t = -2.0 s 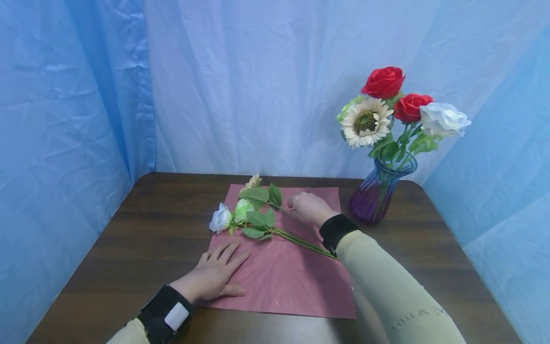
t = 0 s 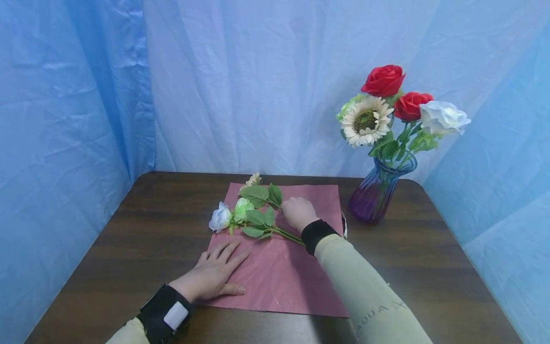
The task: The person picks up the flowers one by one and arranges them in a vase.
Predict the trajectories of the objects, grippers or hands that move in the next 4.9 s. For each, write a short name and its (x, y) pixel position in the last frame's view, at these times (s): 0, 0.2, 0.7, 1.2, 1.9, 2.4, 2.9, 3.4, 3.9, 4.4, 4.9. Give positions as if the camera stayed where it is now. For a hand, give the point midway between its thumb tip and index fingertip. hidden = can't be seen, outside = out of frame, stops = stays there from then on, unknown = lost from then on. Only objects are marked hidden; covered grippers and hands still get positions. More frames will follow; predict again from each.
cream sunflower with leafy stem: (256, 192) (255, 193) (256, 192) (256, 194) (258, 195) (262, 194) (264, 185) (253, 182) (246, 182) (231, 185) (228, 184)
right hand: (283, 212) (285, 211) (285, 210) (287, 212) (292, 214) (297, 209) (302, 200) (296, 195) (287, 191) (281, 188) (278, 176)

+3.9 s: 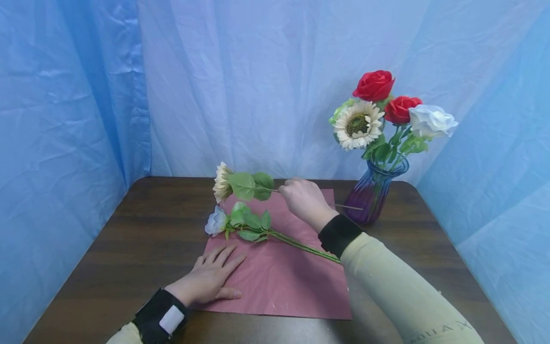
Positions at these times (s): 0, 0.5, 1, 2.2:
cream sunflower with leafy stem: (242, 185) (227, 189) (223, 187) (269, 145)
right hand: (283, 194) (277, 191) (273, 179) (316, 158)

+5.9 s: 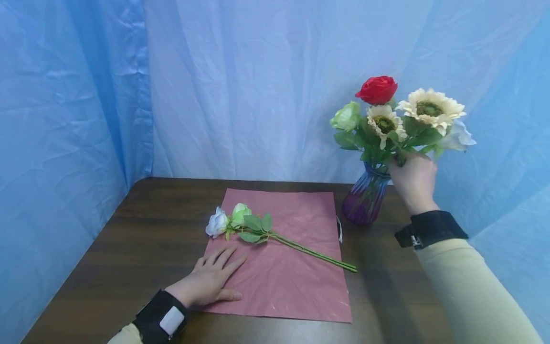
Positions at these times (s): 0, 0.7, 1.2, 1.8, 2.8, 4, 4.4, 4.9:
cream sunflower with leafy stem: (424, 121) (451, 133) (454, 135) (452, 134) (441, 148) stops
right hand: (396, 165) (398, 160) (404, 159) (401, 161) (367, 174) (292, 196) (287, 204) (281, 214)

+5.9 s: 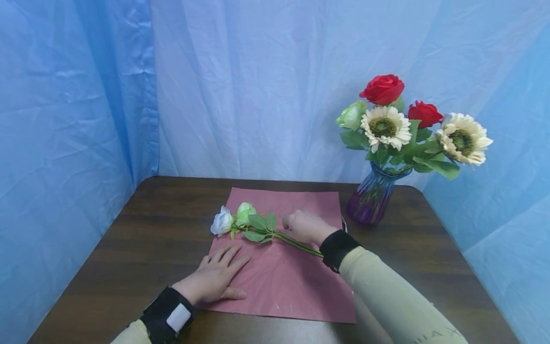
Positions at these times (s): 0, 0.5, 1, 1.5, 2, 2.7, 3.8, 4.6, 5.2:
light green rose with leafy stem: (246, 213) (246, 213) (246, 213) (247, 214) (250, 213) (252, 210) (234, 208) (235, 197) (241, 190)
right hand: (283, 230) (280, 233) (279, 232) (279, 232) (281, 230) (284, 232) (278, 205) (284, 187) (293, 179)

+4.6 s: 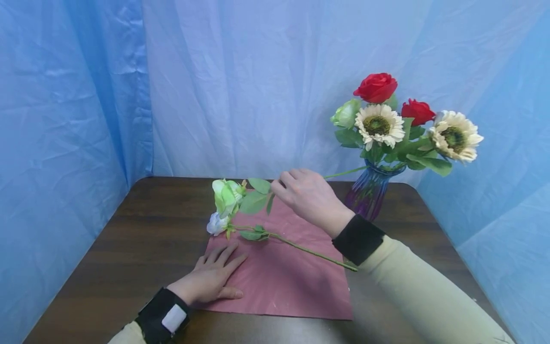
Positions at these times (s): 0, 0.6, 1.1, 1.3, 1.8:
light green rose with leafy stem: (230, 197) (236, 189) (266, 153) (288, 137) (338, 129)
right hand: (279, 186) (288, 178) (322, 159) (336, 153) (359, 154)

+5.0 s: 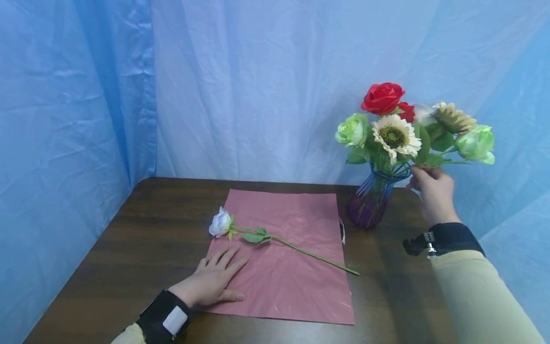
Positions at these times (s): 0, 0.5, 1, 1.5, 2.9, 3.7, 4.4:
right hand: (410, 167) (409, 186) (380, 191) (361, 192) (313, 203) (291, 222) (278, 237)

